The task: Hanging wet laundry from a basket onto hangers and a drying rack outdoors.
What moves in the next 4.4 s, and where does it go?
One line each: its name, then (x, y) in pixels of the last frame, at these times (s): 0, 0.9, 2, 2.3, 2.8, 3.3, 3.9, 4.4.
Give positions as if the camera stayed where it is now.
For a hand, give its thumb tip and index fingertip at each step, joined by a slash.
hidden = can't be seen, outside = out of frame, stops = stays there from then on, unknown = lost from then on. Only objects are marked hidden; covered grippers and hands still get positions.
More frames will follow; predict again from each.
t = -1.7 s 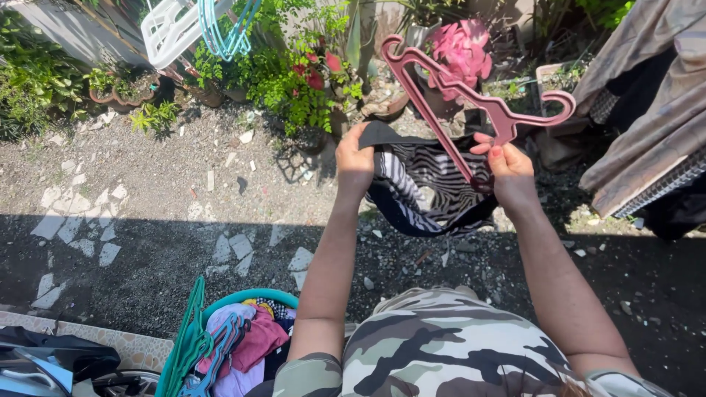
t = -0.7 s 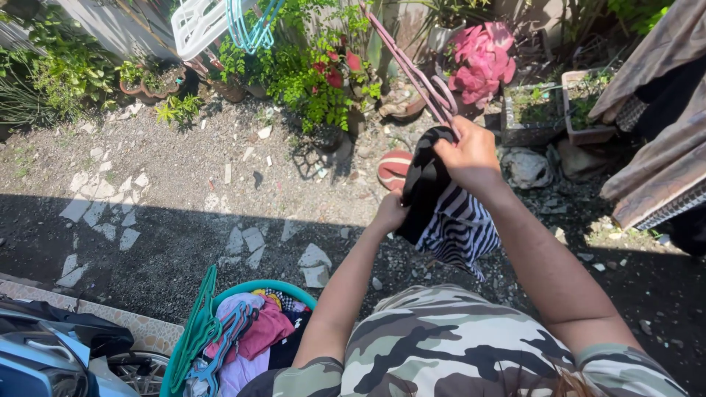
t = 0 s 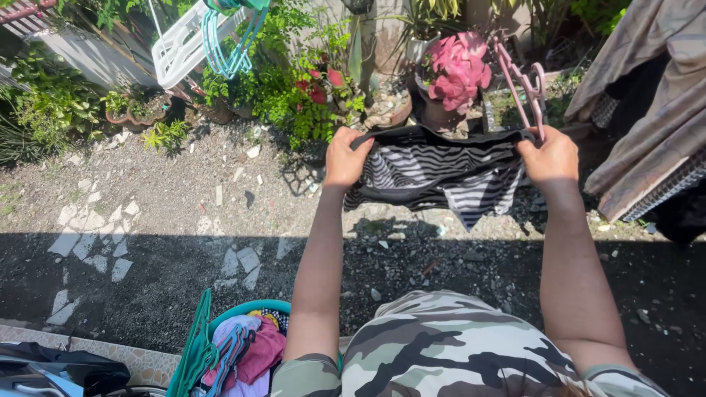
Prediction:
black and white striped shirt: (441, 171) (404, 189) (452, 200) (452, 188) (462, 155) (502, 98) outside outside
pink plastic hanger: (523, 88) (414, 166) hidden hidden (438, 94) outside hidden hidden
left hand: (370, 140)/(363, 140) (355, 125)/(356, 119) (392, 176)/(385, 151) (400, 160)/(405, 146) (404, 114)/(406, 106) (439, 41)/(431, 20) (531, 21)/outside (533, 49)/(513, 22)
right hand: (524, 141)/(531, 131) (444, 167)/(434, 171) (475, 155)/(468, 140) (467, 160)/(467, 149) (533, 151)/(540, 108) (567, 71)/(571, 65) outside outside

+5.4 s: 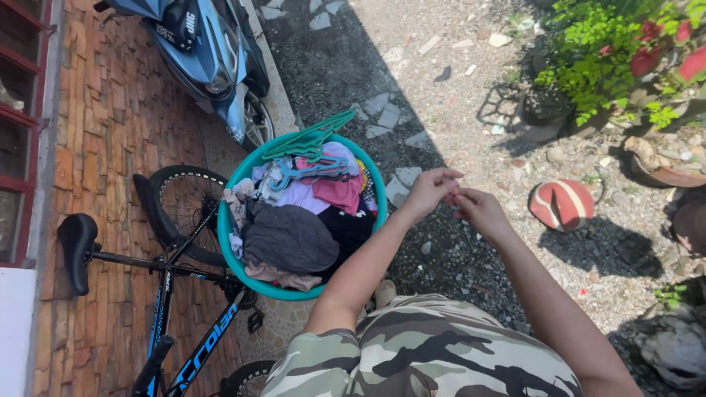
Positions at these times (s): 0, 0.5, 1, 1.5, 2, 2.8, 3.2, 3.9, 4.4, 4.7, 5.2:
dark gray shirt: (289, 237) (289, 237) (264, 244) (240, 249) (219, 257) (175, 257) (183, 249) (235, 153) (359, 99) (436, 119) (513, 187)
teal plastic hanger: (309, 137) (309, 137) (309, 137) (309, 137) (226, 146) (238, 189) (240, 195) (274, 121) (436, 120) (471, 172) (609, 117)
light green plastic hanger: (296, 147) (296, 147) (296, 147) (296, 147) (256, 156) (259, 206) (261, 213) (268, 191) (273, 175) stops
bunch of blue and pink hangers: (309, 170) (309, 170) (309, 170) (309, 170) (309, 170) (253, 191) (251, 199) (269, 188) (285, 178) (296, 171) (296, 171)
left hand: (454, 184)/(461, 177) (321, 192)/(323, 186) (305, 237)/(267, 222) (254, 236)/(249, 235) (155, 255)/(162, 248) (67, 275)/(75, 252) (69, 251)/(83, 226) (88, 113)/(111, 85) (288, 41)/(318, 20) (410, 53)/(451, 35) (503, 151)/(497, 128)
right hand: (457, 196)/(448, 194) (334, 186)/(329, 182) (298, 159)/(292, 157) (295, 154)/(282, 148) (266, 158)/(273, 154) (278, 205)/(275, 202) (280, 215)/(280, 208) (307, 148)/(309, 153) (406, 171)/(419, 165) (438, 196)/(450, 187) (600, 170)/(604, 160)

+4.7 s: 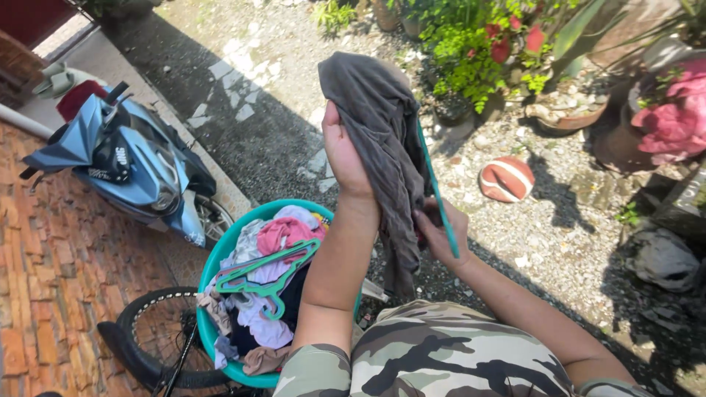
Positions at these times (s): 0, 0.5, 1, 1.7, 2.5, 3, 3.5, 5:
dark gray shirt: (381, 149) (489, 176) (570, 193) (471, 155) (501, 141) (481, 147) (482, 142) (540, 153)
teal plastic hanger: (434, 182) (521, 88) (612, 94) (569, 148) (540, 150) (535, 158) (497, 70) (550, 73)
left hand: (330, 102)/(357, 74) (453, 152)/(438, 135) (522, 148)/(529, 138) (488, 105)/(498, 96) (528, 101)/(532, 95) (528, 92)/(523, 93) (461, 24)/(454, 27) (515, 50)/(505, 56)
right hand: (416, 216)/(423, 204) (543, 132)/(541, 122) (607, 121)/(611, 114) (586, 157)/(586, 177) (533, 133)/(522, 135) (502, 174)/(505, 170) (526, 151)/(541, 151) (641, 114)/(636, 106)

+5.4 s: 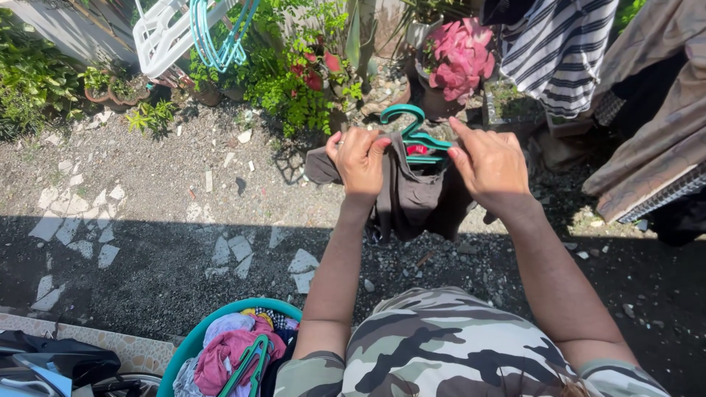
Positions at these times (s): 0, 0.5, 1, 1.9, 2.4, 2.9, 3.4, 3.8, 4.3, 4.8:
dark gray shirt: (419, 198) (426, 211) (426, 219) outside (544, 36) outside outside outside hidden hidden
teal plastic hanger: (419, 141) (418, 146) (429, 136) outside outside outside outside hidden hidden hidden
left hand: (388, 139)/(382, 137) (355, 123)/(353, 122) (383, 146)/(392, 131) (535, 62)/(506, 3) (549, 20)/outside (600, 21)/outside (630, 25)/outside (546, 94)/(542, 75) (369, 208)/(367, 197) (296, 348)/(301, 339)
right hand: (449, 151)/(451, 124) (448, 159)/(452, 145) (456, 153)/(464, 140) outside outside outside outside outside (377, 193)/(362, 187) (307, 345)/(289, 348)

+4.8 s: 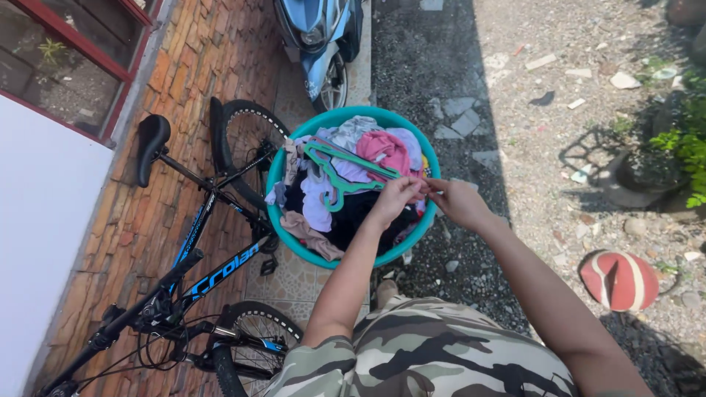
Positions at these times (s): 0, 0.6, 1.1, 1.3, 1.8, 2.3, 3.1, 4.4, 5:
light green plastic hanger: (347, 174) (347, 174) (378, 91) (380, 90) (373, 101) (332, 142) (321, 35) outside outside
pink and white shorts: (384, 152) (384, 152) (383, 147) (380, 148) (348, 147) (250, 142) (325, 78) (551, 228) (623, 289)
bunch of blue and pink hangers: (353, 165) (353, 165) (381, 102) (383, 104) (373, 113) (340, 150) (384, 135) stops
left hand: (419, 184)/(426, 186) (343, 164)/(349, 162) (370, 145)/(355, 127) (389, 158)/(379, 121) (331, 143)/(333, 139) (234, 132)/(232, 129) (313, 63)/(312, 55) (519, 155)/(526, 165) (592, 198)/(621, 200)
right hand: (428, 195)/(421, 179) (379, 175)/(368, 159) (397, 130)/(397, 124) (402, 131)/(401, 125) (391, 137)/(390, 129) (340, 165)/(345, 155) (333, 93)/(348, 59) (691, 285)/(705, 269) outside

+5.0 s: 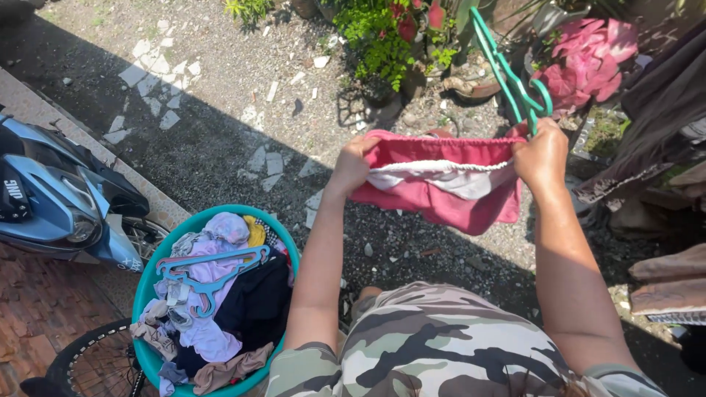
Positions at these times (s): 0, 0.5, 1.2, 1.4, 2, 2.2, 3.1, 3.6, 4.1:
light green plastic hanger: (510, 77) (465, 100) (440, 119) (445, 119) (459, 98) (459, 76) outside outside outside
pink and white shorts: (441, 179) (405, 189) (422, 154) (429, 147) (458, 127) (426, 132) outside outside outside
left hand: (365, 156)/(378, 140) (422, 130)/(432, 128) (336, 119)/(357, 90) (336, 118)/(361, 90) (408, 112)/(426, 86) (404, 85)/(419, 64) outside (638, 5)/outside (625, 83)/(638, 44)
right hand: (521, 142)/(516, 134) (471, 144)/(450, 135) (482, 131)/(471, 121) (489, 122)/(494, 115) (472, 104)/(487, 109) (441, 126)/(462, 102) outside outside (608, 94)/(646, 70)

